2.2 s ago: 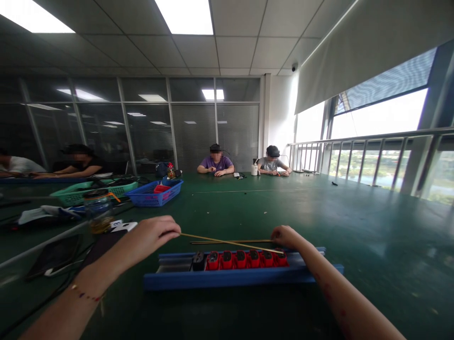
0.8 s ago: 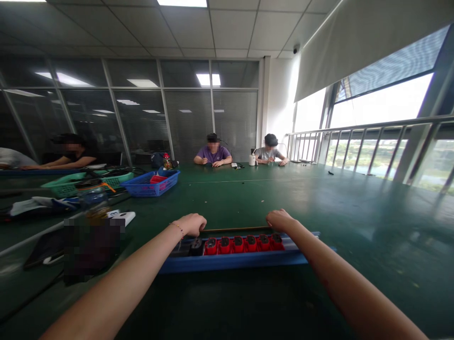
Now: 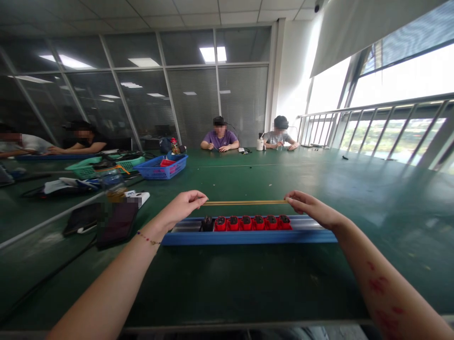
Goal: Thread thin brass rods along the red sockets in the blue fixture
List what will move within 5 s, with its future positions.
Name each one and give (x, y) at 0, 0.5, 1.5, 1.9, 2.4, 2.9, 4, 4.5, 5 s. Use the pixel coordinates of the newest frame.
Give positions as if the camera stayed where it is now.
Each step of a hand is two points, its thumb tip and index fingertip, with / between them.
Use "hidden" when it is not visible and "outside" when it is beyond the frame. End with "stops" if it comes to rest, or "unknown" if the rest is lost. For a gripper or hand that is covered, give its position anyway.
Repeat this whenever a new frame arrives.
thin brass rod: (245, 201) (246, 216) (244, 217) (243, 216) (237, 200) (240, 208) stops
thin brass rod: (245, 202) (246, 217) (244, 219) (241, 218) (237, 218) (236, 216) (239, 209) (235, 209) (239, 210)
thin brass rod: (245, 204) (246, 219) (244, 220) (240, 220) (240, 220) (240, 220) (242, 218) (242, 212) (241, 208)
left hand: (207, 201)/(208, 201) (209, 215)/(206, 218) (206, 217)/(201, 222) (204, 213)/(203, 215) (196, 196)/(196, 197) (208, 209)/(208, 210) (200, 220)/(203, 220) (192, 207)/(194, 208) (204, 213)/(203, 214)
right hand: (289, 201)/(286, 203) (288, 216)/(287, 218) (287, 214)/(285, 217) (287, 215)/(285, 217) (290, 218)/(290, 218) (292, 209)/(294, 216) (277, 211)/(280, 210) (274, 209)/(274, 207) (276, 208)/(274, 207)

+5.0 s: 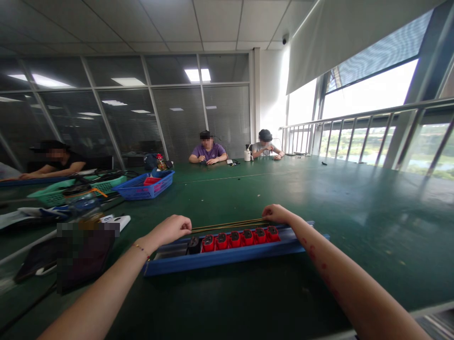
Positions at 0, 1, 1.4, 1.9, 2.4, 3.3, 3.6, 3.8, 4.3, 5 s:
thin brass rod: (228, 228) (228, 219) (225, 215) (223, 231) stops
thin brass rod: (228, 225) (229, 219) (227, 216) (226, 231) (229, 235) (226, 235) stops
thin brass rod: (230, 223) (229, 219) (229, 216) (229, 231) (232, 235) (229, 235) (231, 235) (232, 234) (231, 235) (228, 236)
left hand: (191, 232)/(190, 234) (196, 222)/(198, 223) (196, 222)/(199, 219) (192, 232)/(191, 234) (196, 235)/(197, 238) (191, 234)/(184, 243) (194, 236)/(186, 246) (195, 234)/(189, 242) (192, 235)/(188, 242) (191, 233)/(188, 236)
right hand: (264, 219)/(263, 217) (266, 221)/(263, 219) (266, 214)/(264, 213) (266, 222)/(268, 224) (268, 228)/(267, 229) (267, 226)/(268, 228) (268, 223)/(269, 225) (269, 224)/(269, 227) (268, 226)/(268, 228) (269, 226)/(267, 230)

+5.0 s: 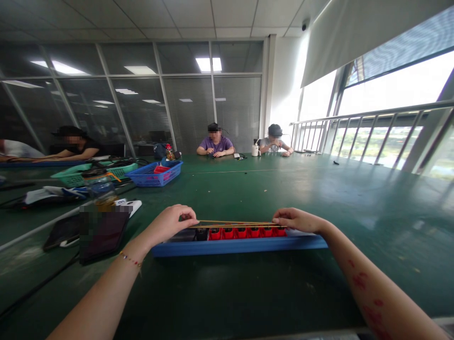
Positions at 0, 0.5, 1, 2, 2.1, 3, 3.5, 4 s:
thin brass rod: (236, 222) (234, 199) (235, 209) (233, 215) stops
thin brass rod: (234, 225) (231, 224) (232, 222) (237, 214) (235, 215) (233, 215) stops
thin brass rod: (234, 227) (234, 227) (234, 227) (234, 227) (234, 227) (241, 227) (239, 215) (233, 214)
left hand: (199, 221)/(196, 224) (188, 197)/(188, 196) (203, 213)/(203, 215) (204, 216)/(206, 217) (205, 215)/(205, 217) (196, 226)/(198, 228) (190, 206)/(190, 208) (197, 215)/(198, 216)
right hand: (276, 221)/(273, 225) (282, 219)/(278, 219) (283, 218)/(287, 223) (276, 213)/(281, 214) (272, 214)/(276, 214) (269, 211)/(262, 213) (271, 212)/(263, 213) (272, 216)/(261, 212)

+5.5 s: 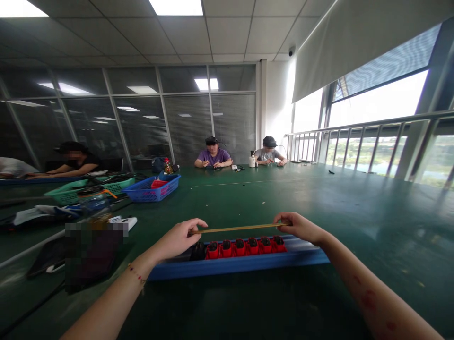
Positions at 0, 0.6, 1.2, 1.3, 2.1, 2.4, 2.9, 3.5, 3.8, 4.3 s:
thin brass rod: (240, 227) (238, 241) (233, 240) (233, 240) (238, 226) (236, 229) (236, 229) (234, 233) stops
thin brass rod: (240, 228) (238, 241) (233, 241) (233, 242) (226, 241) (228, 241) (228, 242) (241, 227) (240, 229) (234, 232)
thin brass rod: (240, 229) (238, 243) (233, 242) (233, 244) (231, 244) (231, 244) (231, 244) (231, 244) (231, 244) (240, 244)
left hand: (201, 234)/(206, 228) (200, 241)/(200, 245) (195, 241)/(191, 248) (195, 240)/(192, 245) (199, 224)/(200, 225) (200, 233)/(202, 233) (203, 232)/(201, 233) (190, 223)/(191, 226) (194, 241)/(194, 239) (196, 245)/(195, 248)
right hand: (279, 228)/(275, 226) (281, 238)/(274, 238) (280, 237)/(273, 238) (280, 237)/(274, 239) (282, 238)/(285, 243) (284, 238)/(286, 243) (285, 239)/(287, 244) (290, 212)/(291, 222) (282, 217)/(285, 226) (270, 232)/(271, 231)

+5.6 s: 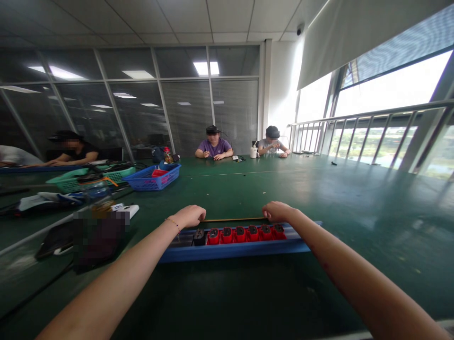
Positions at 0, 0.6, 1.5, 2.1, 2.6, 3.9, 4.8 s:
thin brass rod: (235, 220) (234, 208) (238, 223) (237, 223) (236, 228) (235, 227) (234, 222)
thin brass rod: (235, 220) (234, 208) (238, 223) (237, 223) stops
thin brass rod: (235, 220) (234, 209) (238, 224) (237, 224) (237, 229) stops
left hand: (198, 221)/(204, 222) (194, 213)/(200, 210) (185, 232)/(205, 217) (186, 231)/(203, 219) (191, 231)/(203, 223) (193, 226)/(195, 230) (194, 226)/(195, 231)
right hand: (272, 219)/(266, 219) (277, 208)/(268, 206) (285, 225)/(272, 220) (293, 224)/(277, 219) (288, 230)/(274, 223) (282, 220)/(285, 233) (283, 215)/(283, 218)

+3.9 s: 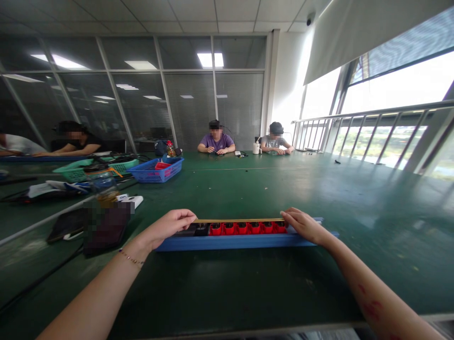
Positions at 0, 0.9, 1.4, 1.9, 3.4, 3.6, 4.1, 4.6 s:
thin brass rod: (238, 219) (238, 214) (236, 204) (233, 202) (236, 207) stops
thin brass rod: (238, 220) (238, 218) (238, 218) (238, 218) (231, 207) (231, 207) (233, 208) (238, 210)
thin brass rod: (238, 221) (238, 220) (238, 220) (238, 220) (242, 220) (245, 220) (244, 210) (240, 209)
left hand: (197, 217)/(198, 221) (197, 217)/(198, 222) (196, 212)/(197, 213) (200, 202)/(200, 205) (199, 225)/(200, 223) (197, 222)/(201, 222) (194, 208)/(196, 209) (207, 212)/(208, 210)
right hand: (284, 214)/(286, 227) (285, 209)/(285, 213) (278, 199)/(277, 201) (286, 211)/(288, 219) (268, 209)/(272, 208) (268, 209)/(266, 204) (271, 209)/(267, 210) (274, 207)/(273, 207)

